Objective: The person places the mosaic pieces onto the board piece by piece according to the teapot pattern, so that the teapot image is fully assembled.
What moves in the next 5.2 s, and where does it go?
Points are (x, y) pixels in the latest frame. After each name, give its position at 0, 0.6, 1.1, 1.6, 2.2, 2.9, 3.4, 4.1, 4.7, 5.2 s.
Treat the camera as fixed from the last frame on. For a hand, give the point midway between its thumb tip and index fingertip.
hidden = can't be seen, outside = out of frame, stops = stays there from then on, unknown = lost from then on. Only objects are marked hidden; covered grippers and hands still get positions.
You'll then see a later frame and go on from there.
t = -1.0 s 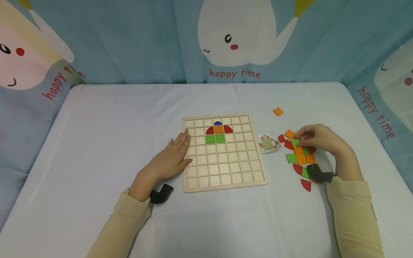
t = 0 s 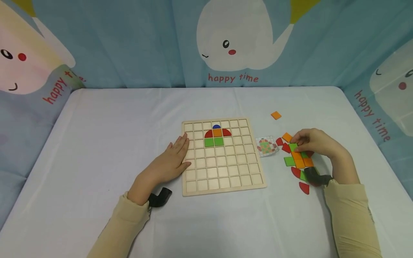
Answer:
green square tile: (293, 147) (294, 147) (294, 145) (294, 140) (293, 139) (292, 138) (293, 138) (291, 139) (282, 134) (269, 131)
right hand: (291, 148) (291, 148) (291, 147) (292, 141) (291, 140) (291, 141) (291, 141) (289, 141) (280, 136) (267, 132)

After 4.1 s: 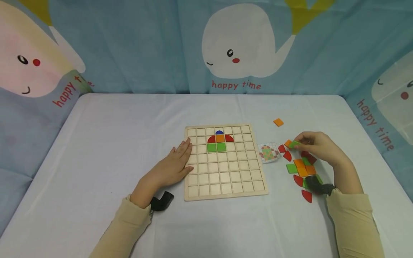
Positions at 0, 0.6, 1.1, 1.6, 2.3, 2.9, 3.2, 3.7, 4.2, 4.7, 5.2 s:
green square tile: (294, 145) (285, 140) (271, 137) (259, 135) (241, 137) (232, 142) (232, 145) stops
right hand: (292, 147) (283, 142) (269, 138) (255, 136) (238, 137) (230, 142) (229, 144) (228, 143) (228, 144) (230, 141) (249, 135)

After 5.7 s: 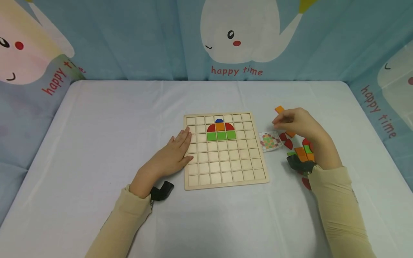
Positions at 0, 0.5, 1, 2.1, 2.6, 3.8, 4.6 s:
red quarter-circle tile: (283, 137) (283, 137) (283, 137) (285, 136) (286, 132) (284, 127) (280, 126)
right hand: (272, 125) (281, 133) (280, 136) (283, 138) (283, 134) (283, 128) (279, 127)

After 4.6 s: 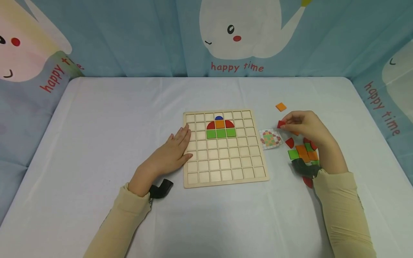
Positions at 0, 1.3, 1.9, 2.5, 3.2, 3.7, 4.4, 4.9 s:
red quarter-circle tile: (281, 124) (240, 129) (241, 132) stops
right hand: (279, 125) (238, 129) (238, 131) (238, 130) (238, 130) (240, 130) (268, 124) (280, 128)

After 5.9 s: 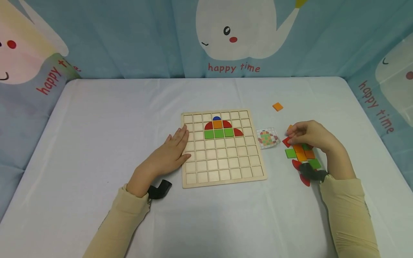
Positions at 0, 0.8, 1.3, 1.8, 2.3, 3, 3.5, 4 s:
red quarter-circle tile: (286, 142) (287, 141) (286, 140) (285, 139) (285, 138) (288, 133) (273, 128) (262, 129)
right hand: (285, 139) (286, 141) (284, 142) (284, 141) (283, 140) (287, 133) (271, 127) (258, 129)

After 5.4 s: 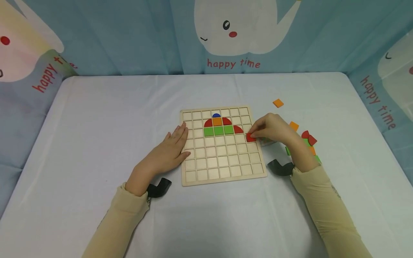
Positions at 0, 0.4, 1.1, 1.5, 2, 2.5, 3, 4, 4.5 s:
right hand: (247, 136) (247, 136) (252, 132) (274, 127) (288, 126) (293, 123) (294, 124) (291, 128) (289, 127)

